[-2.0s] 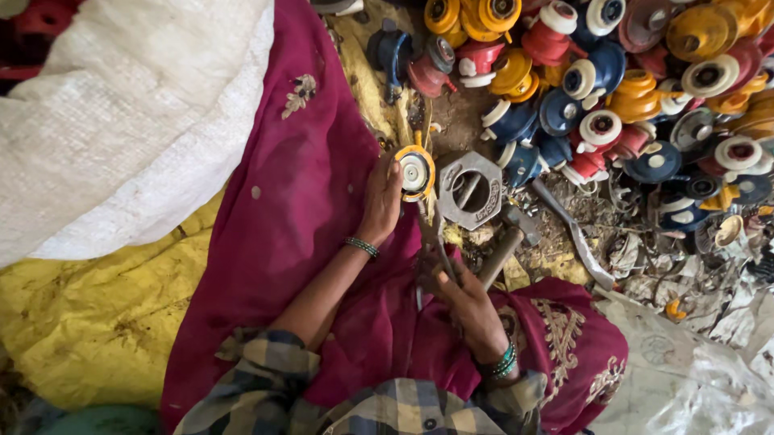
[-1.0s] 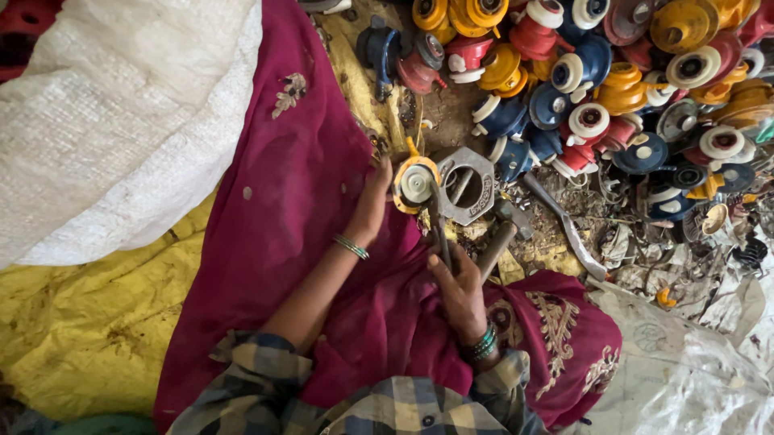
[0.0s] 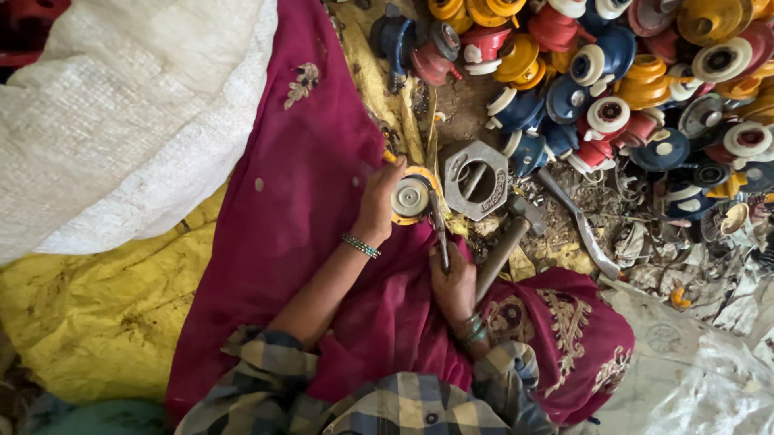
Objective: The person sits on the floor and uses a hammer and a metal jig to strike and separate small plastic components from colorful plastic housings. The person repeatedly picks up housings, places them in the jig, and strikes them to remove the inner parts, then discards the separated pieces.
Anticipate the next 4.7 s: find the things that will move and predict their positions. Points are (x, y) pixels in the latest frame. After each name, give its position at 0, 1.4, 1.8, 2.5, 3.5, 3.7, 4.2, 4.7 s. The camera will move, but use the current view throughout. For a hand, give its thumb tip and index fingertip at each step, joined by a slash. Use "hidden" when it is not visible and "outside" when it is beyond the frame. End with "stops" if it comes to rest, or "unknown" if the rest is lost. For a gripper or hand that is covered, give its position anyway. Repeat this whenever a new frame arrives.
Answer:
yellow regulator housing: (411, 196) (400, 191) (409, 183) (416, 197) (431, 218) (431, 219) (430, 223) (468, 224)
metal pliers: (439, 230) (469, 259) (472, 235) (442, 226) (445, 196) (445, 196) (445, 196) hidden
left hand: (397, 166)/(408, 165) (372, 160)/(392, 149) (386, 160)/(398, 152) (431, 213)/(428, 177) (456, 244)/(453, 206) (453, 246)/(455, 209) (450, 248)/(457, 216) (480, 265)/(502, 253)
right hand: (433, 249)/(439, 251) (474, 287)/(474, 268) (473, 262)/(460, 247) (423, 229)/(430, 203) (428, 232)/(415, 217) (430, 225)/(412, 215) (406, 237)/(403, 220) (460, 228)/(448, 206)

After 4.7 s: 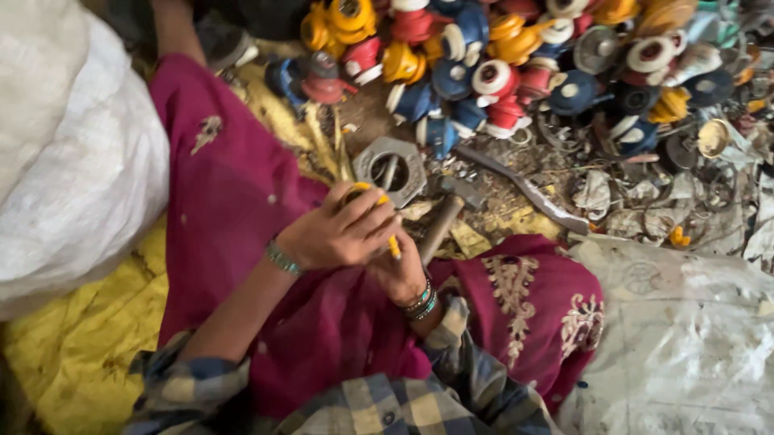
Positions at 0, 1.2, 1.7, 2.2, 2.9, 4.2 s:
yellow regulator housing: (370, 211) (385, 220) (368, 223) (379, 221) (352, 208) (350, 212)
left hand: (384, 245)/(397, 227) (408, 253)/(412, 214) (403, 249)/(403, 216) (401, 246)/(396, 207) (332, 181)/(346, 184) (339, 191)/(344, 191)
right hand: (371, 219)/(360, 202) (380, 230)/(368, 203) (376, 225)/(357, 213) (366, 223)/(349, 213) (357, 225)/(366, 226) (362, 246)/(361, 213)

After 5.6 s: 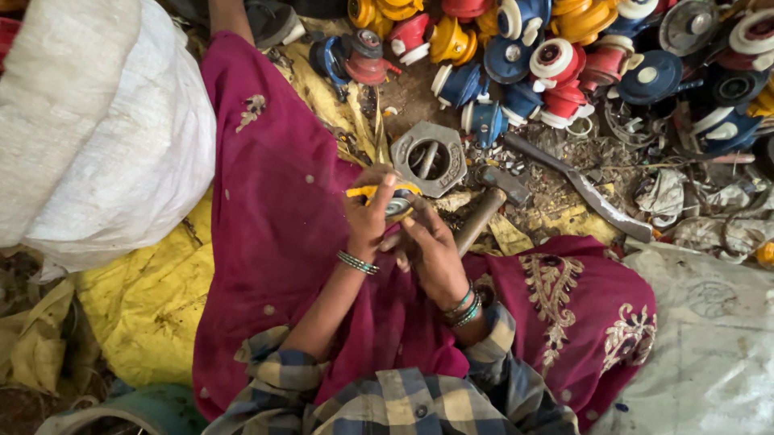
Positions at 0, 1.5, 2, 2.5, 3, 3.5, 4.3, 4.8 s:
yellow regulator housing: (392, 199) (407, 195) (412, 198) (408, 207) (411, 198) (417, 194) (417, 188) (415, 186)
round metal disc with black rubber diaphragm: (394, 207) (407, 201) (413, 201) (408, 210) (413, 200) (422, 196) (429, 192) (427, 189)
left hand: (391, 179)/(392, 181) (407, 169)/(408, 169) (409, 168)/(409, 171) (415, 172)/(415, 180) (394, 159)/(406, 187) (384, 172)/(408, 184) (385, 155)/(399, 163) (381, 160)/(399, 167)
right hand: (412, 222)/(406, 204) (420, 210)/(424, 202) (429, 207)/(430, 208) (415, 214)/(412, 230) (424, 210)/(416, 224) (434, 208)/(427, 214) (438, 212)/(434, 214) (431, 212)/(429, 217)

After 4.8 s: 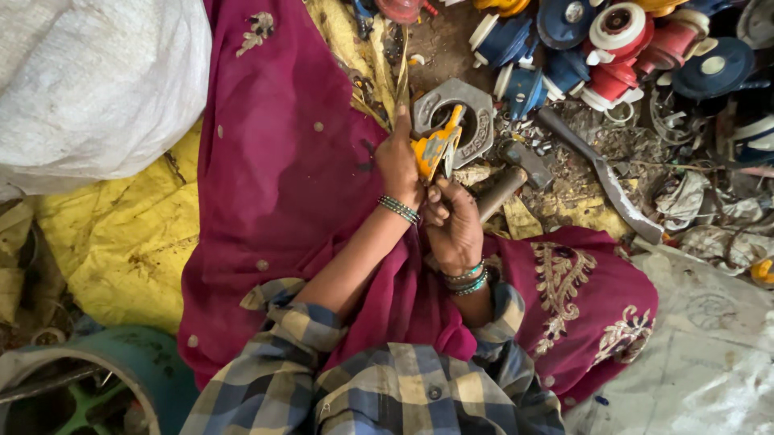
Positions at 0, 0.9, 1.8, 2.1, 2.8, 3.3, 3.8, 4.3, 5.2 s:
yellow regulator housing: (433, 150) (429, 154) (382, 169) (385, 175) (391, 178) (372, 166) (355, 175) (399, 174) (405, 163)
round metal disc with black rubber diaphragm: (447, 157) hidden (392, 176) (398, 181) (396, 188) (395, 193) (410, 192) (426, 191) (419, 206)
left hand: (401, 113)/(420, 125) (419, 99)/(414, 125) (378, 123)/(368, 145) (383, 129)/(373, 153) (412, 171)/(397, 162) (374, 152)/(368, 152) (383, 163)/(368, 154) (433, 182)/(418, 163) (405, 145)/(400, 141)
right hand: (447, 182)/(444, 188) (433, 167)/(446, 174) (395, 189)/(409, 195) (397, 182)/(413, 187) (411, 181)/(417, 177) (410, 182)/(404, 188) (432, 188)/(413, 190) (452, 181)/(425, 169) (423, 188)/(417, 195)

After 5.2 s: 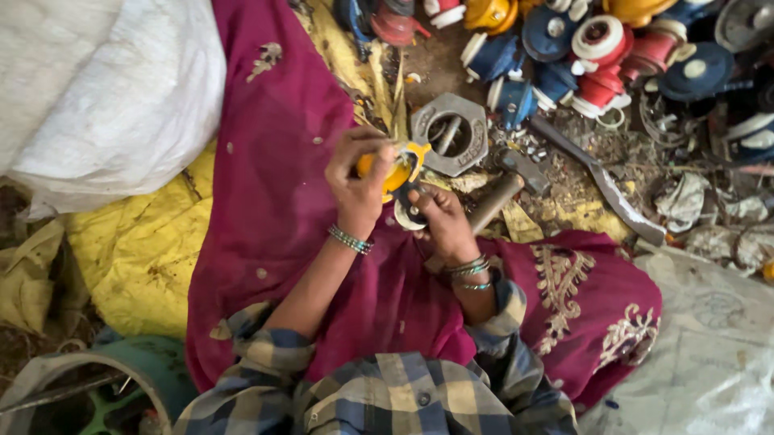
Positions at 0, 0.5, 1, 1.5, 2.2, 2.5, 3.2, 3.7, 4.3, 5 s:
yellow regulator housing: (391, 168) (343, 140) (351, 131) (348, 127) (400, 175) (416, 176) (472, 156) (461, 171) (433, 179) (427, 203)
round metal disc with black rubber diaphragm: (410, 210) (387, 231) (392, 181) (428, 36) hidden hidden hidden hidden hidden hidden
left hand: (390, 151)/(385, 148) (317, 118)/(325, 127) (328, 106)/(337, 117) (323, 106)/(334, 113) (378, 147)/(391, 147) (409, 161)/(420, 141) (449, 188)/(436, 124) (433, 181)/(438, 155) (400, 176)/(410, 155) (406, 146)/(399, 145)
right hand: (413, 193)/(407, 200) (382, 227)/(387, 224) (386, 176)/(384, 155) (423, 53)/(427, 27) (439, 176)/(427, 168) (448, 177)/(429, 159) (514, 183)/(472, 138) (478, 201)/(469, 148) (430, 206)/(449, 151) (420, 236)/(428, 175)

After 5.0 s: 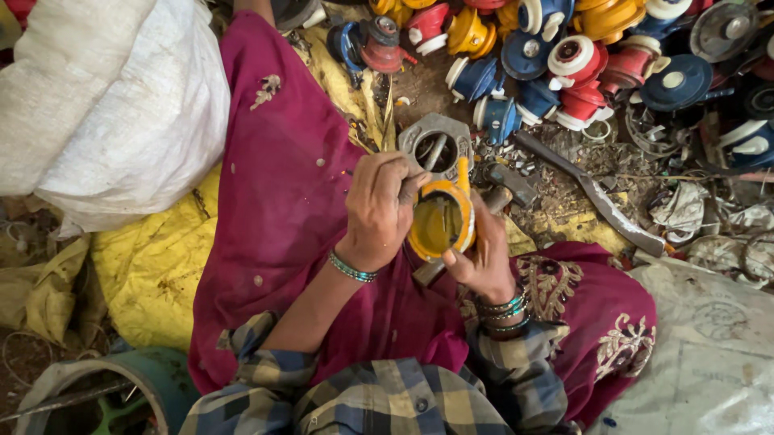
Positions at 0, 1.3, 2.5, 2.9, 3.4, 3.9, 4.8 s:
yellow regulator housing: (440, 221) (470, 204) (461, 211) (449, 204) (460, 199) (503, 211) (466, 230)
thin black rubber strip: hidden (453, 194) hidden (457, 226) (436, 262) (367, 181) (367, 173)
left hand: (419, 168)/(413, 167) (446, 210)/(455, 180) (454, 223)/(445, 199) (458, 274)/(449, 259) (429, 298)/(418, 291) (380, 184)/(360, 189) (474, 246)/(477, 235)
right hand: (435, 253)/(443, 196) (484, 225)/(479, 181) (438, 230)/(466, 185) (438, 214)/(471, 179) (434, 216)/(482, 177) (542, 228)/(513, 190) (513, 222)/(471, 206)

